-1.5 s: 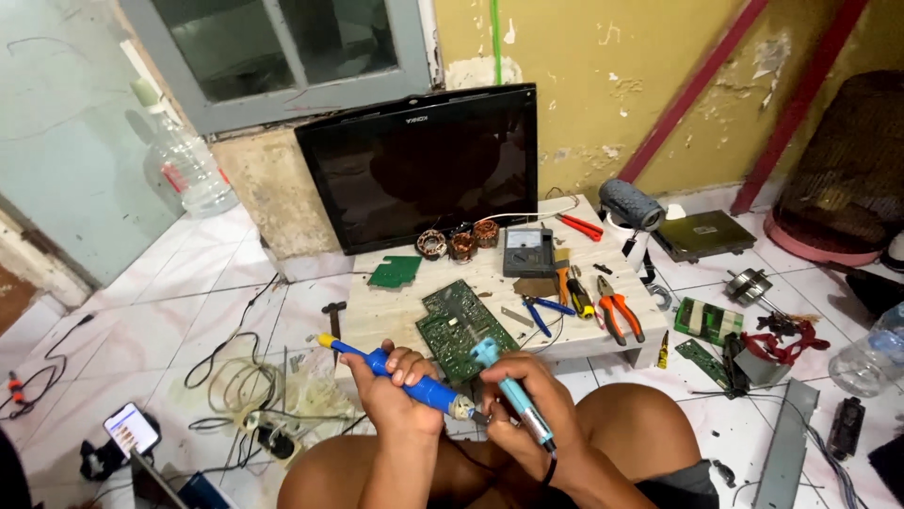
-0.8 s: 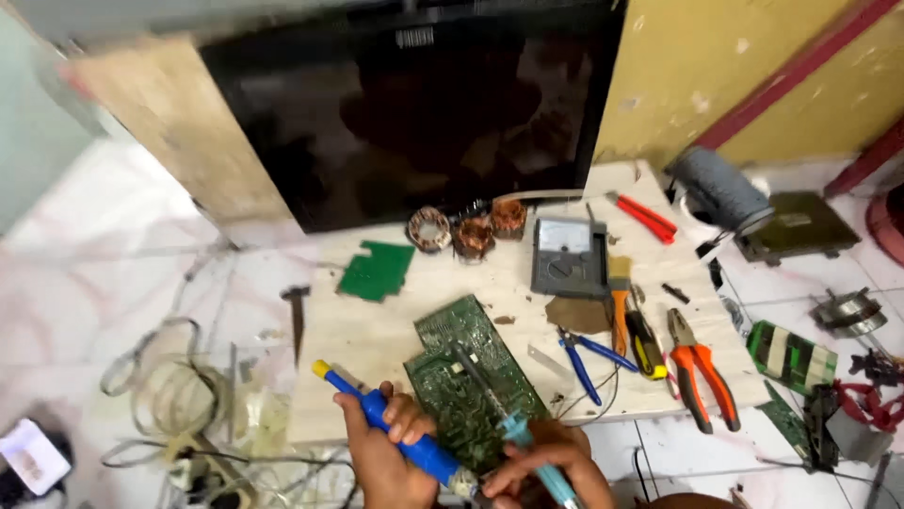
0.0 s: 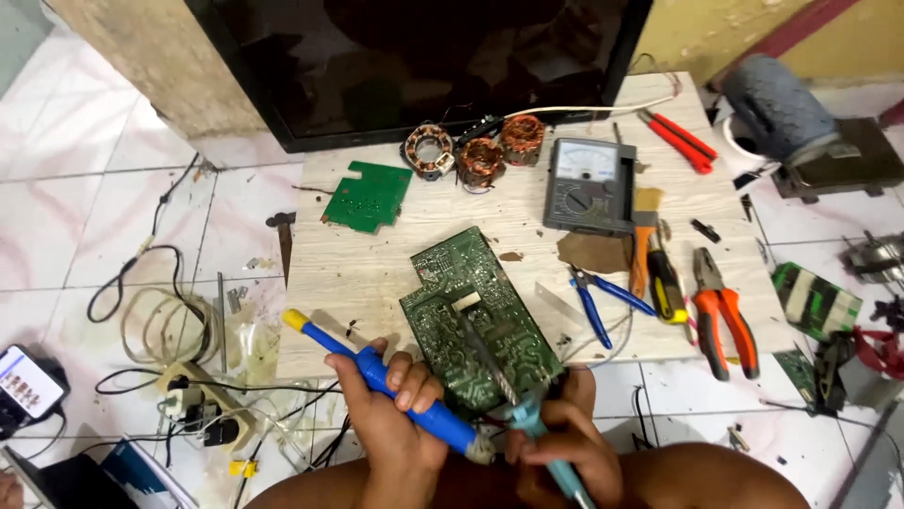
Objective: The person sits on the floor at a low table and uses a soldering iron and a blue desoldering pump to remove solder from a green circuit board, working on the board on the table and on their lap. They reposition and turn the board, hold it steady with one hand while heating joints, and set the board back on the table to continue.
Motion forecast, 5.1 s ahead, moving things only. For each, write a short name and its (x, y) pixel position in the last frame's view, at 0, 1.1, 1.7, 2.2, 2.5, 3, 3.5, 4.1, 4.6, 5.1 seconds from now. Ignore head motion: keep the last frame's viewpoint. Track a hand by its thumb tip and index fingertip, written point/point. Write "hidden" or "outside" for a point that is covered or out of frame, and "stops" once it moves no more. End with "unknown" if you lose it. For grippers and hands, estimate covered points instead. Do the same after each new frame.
blue and yellow desoldering pump: (387, 382) (396, 399) (411, 403) (419, 409) (421, 409) (372, 357) (438, 369) (499, 468) (505, 491) (484, 418)
light blue soldering iron: (527, 414) (543, 433) (563, 422) (577, 425) (578, 425) (618, 370) (629, 355) (696, 347) (584, 417) (696, 361)
left hand: (324, 364)/(373, 348) (332, 367)/(379, 367) (346, 373)/(394, 383) (366, 383)/(401, 376) (362, 388)/(398, 372) (365, 347)/(384, 330) (452, 391)/(451, 360) outside/(494, 467) (530, 485)/(522, 480) (495, 444)/(481, 403)
right hand: (515, 473)/(529, 453) (510, 482)/(542, 473) (529, 477)/(569, 456) (533, 494)/(587, 470) (530, 495)/(588, 468) (643, 404)/(644, 370) (669, 380)/(655, 360) (741, 378)/(715, 354) (622, 438)/(600, 413) (695, 399)/(715, 375)

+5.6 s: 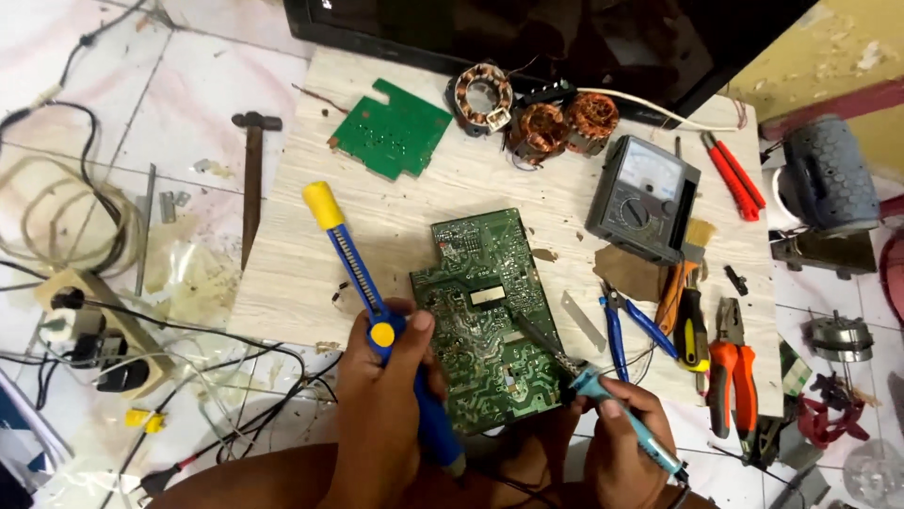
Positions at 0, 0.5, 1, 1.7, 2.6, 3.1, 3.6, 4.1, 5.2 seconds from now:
blue and yellow desoldering pump: (387, 336) (385, 333) (389, 333) (394, 333) (398, 336) (393, 330) (403, 346) (512, 258) (474, 234)
light blue soldering iron: (589, 383) (584, 381) (575, 379) (576, 379) (578, 382) (578, 378) (579, 381) (581, 387) (570, 380)
left hand: (425, 322)/(414, 311) (421, 320)/(412, 307) (423, 323)/(413, 308) (428, 325)/(420, 314) (431, 326)/(425, 314) (430, 323)/(415, 305) (374, 326)/(407, 304) (550, 272)/(524, 200) (513, 247)/(484, 194)
right hand: (608, 410)/(605, 390) (602, 407)/(600, 388) (587, 415)/(596, 386) (591, 418)/(595, 388) (602, 413)/(599, 384) (602, 409)/(595, 381) (598, 410)/(592, 384) (598, 414)/(590, 388) (590, 412)/(586, 384)

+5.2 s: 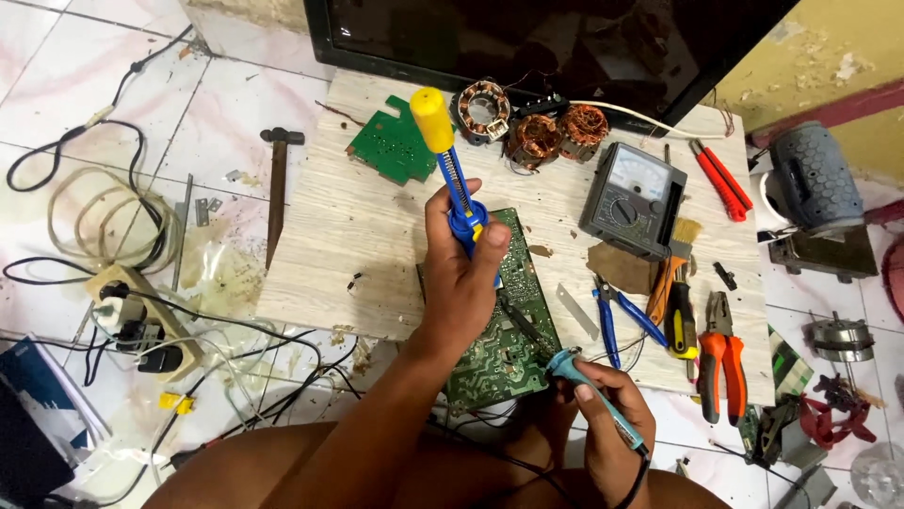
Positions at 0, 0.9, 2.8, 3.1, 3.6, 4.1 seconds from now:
blue and yellow desoldering pump: (466, 219) (468, 220) (474, 442) (510, 454) (434, 298) (358, 270)
light blue soldering iron: (564, 365) (563, 365) (693, 365) (621, 411) (723, 397) (668, 378)
left hand: (499, 229)/(475, 186) (500, 231)/(478, 188) (581, 457)/(576, 426) (626, 453)/(591, 457) (366, 231)/(452, 222) (270, 197)/(347, 215)
right hand: (583, 394)/(579, 368) (582, 393)/(579, 368) (667, 390)/(654, 383) (665, 451)/(637, 410) (766, 435)/(742, 405) (706, 410)/(685, 381)

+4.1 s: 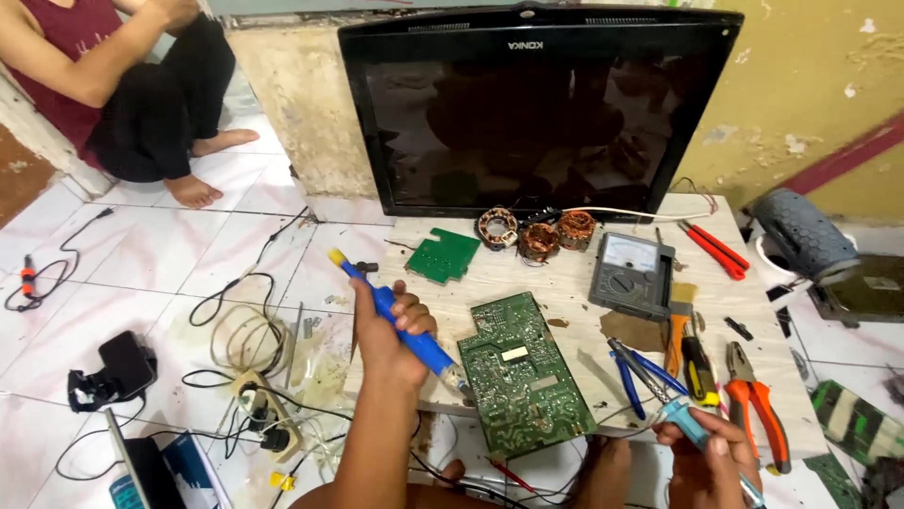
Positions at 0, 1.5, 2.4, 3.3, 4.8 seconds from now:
blue and yellow desoldering pump: (398, 318) (458, 323) (452, 330) stops
light blue soldering iron: (678, 414) (657, 423) (598, 426) (688, 401) (683, 402)
large green circuit board: (523, 373) (523, 373) (534, 373) (584, 380) (584, 376)
left hand: (350, 280)/(392, 287) (485, 354)/(468, 338) (513, 356)/(497, 329) (564, 392)/(520, 312) (560, 383)/(511, 308)
right hand: (718, 440)/(696, 417) (672, 455)/(672, 429) (566, 484)/(590, 450) (651, 431)/(684, 419) (637, 441)/(679, 420)

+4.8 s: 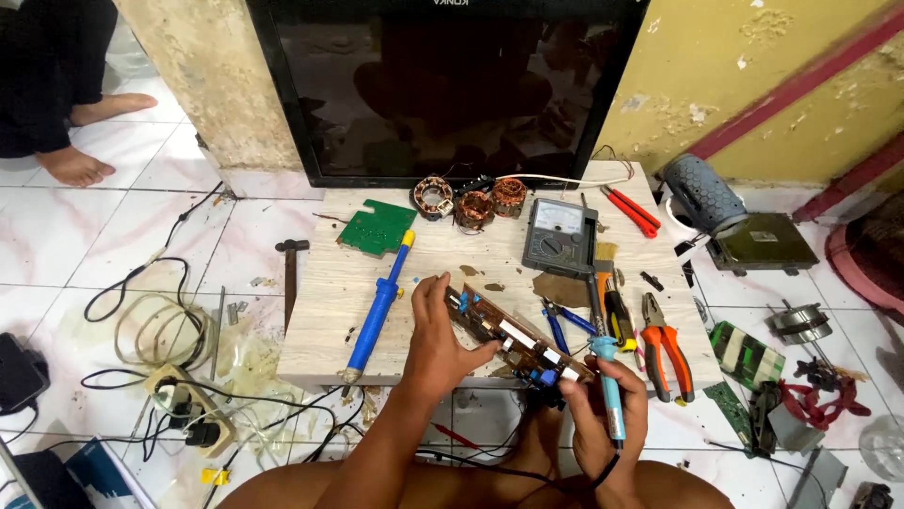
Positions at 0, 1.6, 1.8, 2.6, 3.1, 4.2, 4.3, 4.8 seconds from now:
light blue soldering iron: (605, 349) hidden (545, 379) (600, 377) (596, 373) stops
large green circuit board: (518, 336) (480, 345) (478, 353) (484, 390) stops
left hand: (495, 345)/(444, 275) (431, 333)/(442, 333) (430, 319)/(451, 325) (386, 360)/(444, 341) (391, 354)/(448, 354) (393, 354)/(453, 344) stops

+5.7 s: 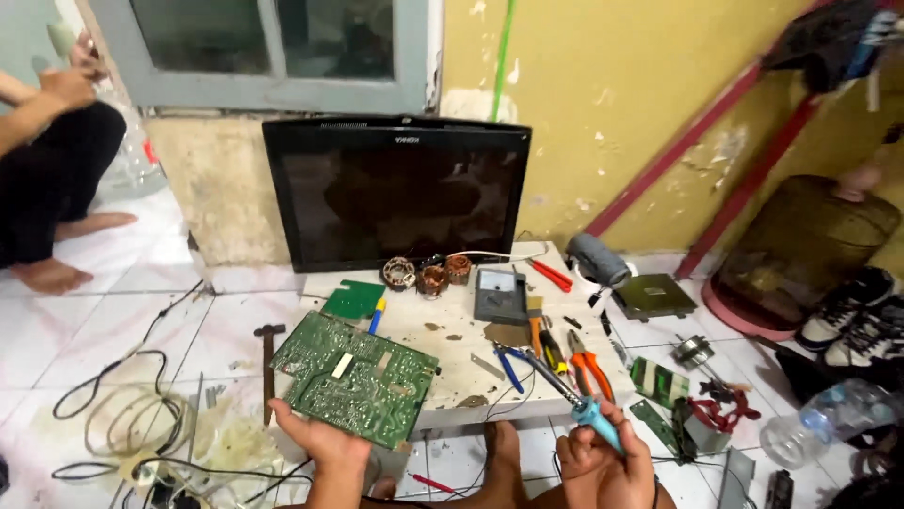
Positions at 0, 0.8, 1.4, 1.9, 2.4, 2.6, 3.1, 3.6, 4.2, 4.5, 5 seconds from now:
light blue soldering iron: (588, 413) (673, 502) (568, 373) (481, 385) (500, 382) (509, 362) (502, 360) (495, 371) (496, 355) (505, 365) (512, 399)
large green circuit board: (353, 378) (402, 387) (382, 377) (423, 362) (435, 370) (445, 376) (441, 384) (442, 383) (439, 374) (441, 371) (441, 378)
left hand: (275, 406)/(315, 362) (305, 430)/(350, 358) (328, 392)/(353, 362) (375, 366)/(387, 354) (383, 367)/(407, 347) (388, 392)/(406, 399) (406, 409)/(417, 404) (409, 393)/(427, 393) (424, 412)/(431, 413) (419, 399)/(432, 405) (441, 420)/(443, 420)
right hand: (626, 425)/(599, 400) outside/(687, 500) (593, 398)/(581, 378) (459, 428)/(477, 398) (495, 437)/(494, 396) (506, 414)/(501, 372) (493, 416)/(497, 374) (481, 430)/(490, 385) (482, 401)/(489, 368) (516, 385)/(517, 370) (519, 408)/(524, 399)

